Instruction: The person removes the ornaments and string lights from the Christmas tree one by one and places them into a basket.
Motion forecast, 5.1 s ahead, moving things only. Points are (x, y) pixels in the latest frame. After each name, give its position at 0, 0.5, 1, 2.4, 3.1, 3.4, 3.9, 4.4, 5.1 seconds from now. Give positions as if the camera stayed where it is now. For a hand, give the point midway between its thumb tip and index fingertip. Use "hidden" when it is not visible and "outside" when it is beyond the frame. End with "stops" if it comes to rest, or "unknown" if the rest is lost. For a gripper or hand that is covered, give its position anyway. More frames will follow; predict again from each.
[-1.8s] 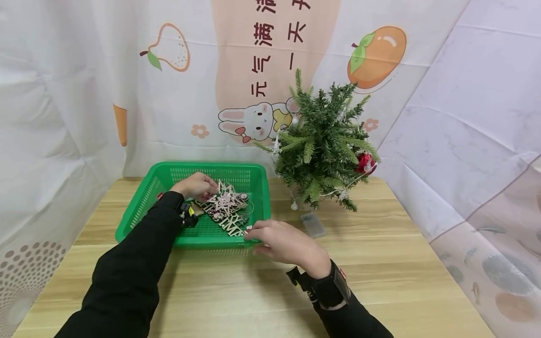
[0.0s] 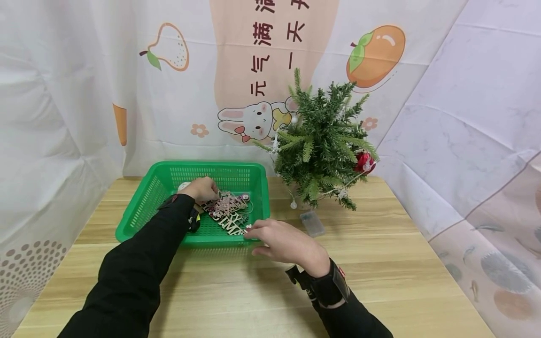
left hand: (221, 199) (230, 189) (263, 188) (373, 205) (365, 186) (368, 182) (375, 175) (378, 172) (386, 171)
right hand: (252, 249) (254, 245) (299, 221) (377, 140) (372, 142) (373, 146) (374, 147) (373, 148) (374, 138)

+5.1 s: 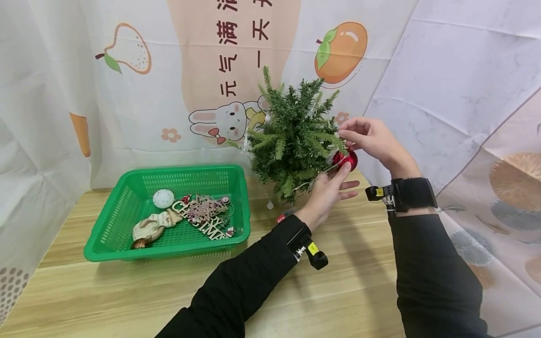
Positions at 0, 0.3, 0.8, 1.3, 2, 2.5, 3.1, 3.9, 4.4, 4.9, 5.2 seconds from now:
red ball ornament: (345, 160) (345, 161) (345, 158) (344, 162) (345, 161) (345, 171) (348, 193) (318, 210) (286, 207) (250, 207) (232, 211)
left hand: (358, 164) (358, 164) (358, 162) (356, 166) (356, 164) (357, 173) (355, 196) (324, 212) (292, 211) (256, 211) (239, 213)
right hand: (345, 133) (344, 133) (341, 133) (343, 135) (343, 131) (352, 150) (354, 180) (327, 210) (298, 211) (260, 208) (243, 211)

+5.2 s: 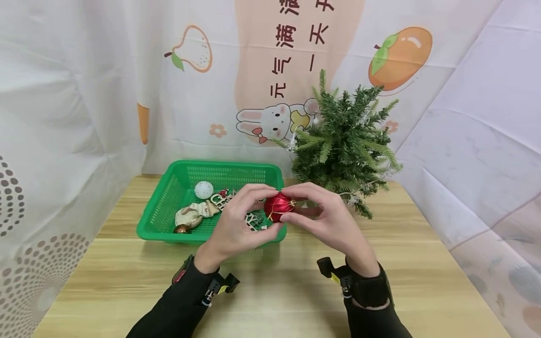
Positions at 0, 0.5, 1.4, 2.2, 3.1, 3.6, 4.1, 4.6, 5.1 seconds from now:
red ball ornament: (279, 207) (252, 206) (235, 199) (222, 207) (219, 217) (219, 219) stops
left hand: (284, 211) (258, 211) (242, 200) (227, 210) (224, 219) (226, 218) (229, 217) (242, 209) (271, 155)
right hand: (288, 210) (279, 217) (268, 245) (267, 245) (267, 245) (267, 244) (267, 244) (268, 245) (301, 221)

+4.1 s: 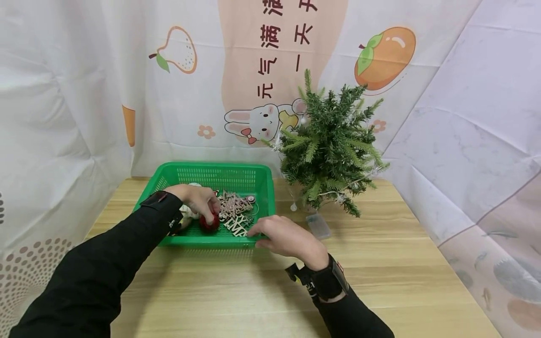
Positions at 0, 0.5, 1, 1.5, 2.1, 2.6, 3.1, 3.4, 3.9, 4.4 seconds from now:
string lights with snowflake and ball bulbs: (336, 178) (336, 178) (336, 178) (336, 178) (335, 175) (335, 173) (335, 167) (335, 163) (337, 148) (339, 128)
left hand: (218, 219) (231, 210) (257, 155) (286, 111) (302, 122) (298, 112) (288, 109) (282, 100) (287, 72) (301, 49)
right hand: (255, 245) (256, 245) (286, 221) (357, 128) (362, 110) (361, 110) (361, 107) (361, 105) (370, 92) (380, 82)

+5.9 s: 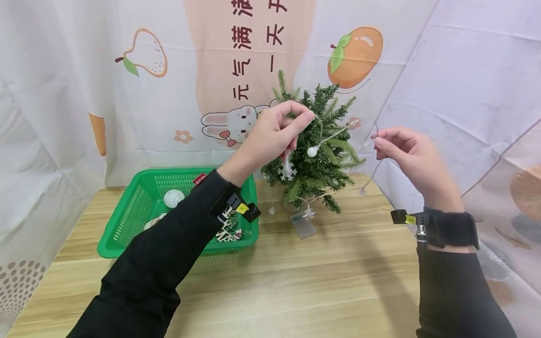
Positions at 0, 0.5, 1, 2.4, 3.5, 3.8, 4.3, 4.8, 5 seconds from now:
string lights with snowflake and ball bulbs: (330, 146) (312, 171) (303, 187) (285, 210) (266, 183) (259, 182) (242, 185) (236, 189) (236, 183)
left hand: (319, 118) (284, 160) (263, 183) (283, 208) (252, 183) (236, 174) (198, 161) (183, 159) (178, 157)
right hand: (381, 143) (366, 178) (345, 198) (294, 206) (293, 213) (291, 220) (295, 222) stops

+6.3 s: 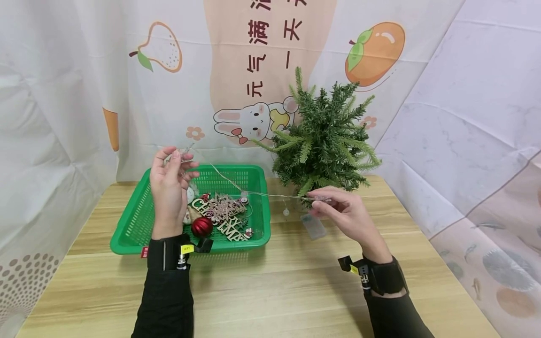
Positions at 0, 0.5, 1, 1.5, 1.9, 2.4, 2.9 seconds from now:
string lights with snowflake and ball bulbs: (244, 193) (247, 198) (252, 198) (256, 207) (255, 194) stops
left hand: (180, 149) (193, 151) (190, 149) (210, 157) (230, 172) (250, 189) (255, 191)
right hand: (318, 203) (319, 200) (320, 199) (306, 200) (280, 199) (269, 205) (268, 207)

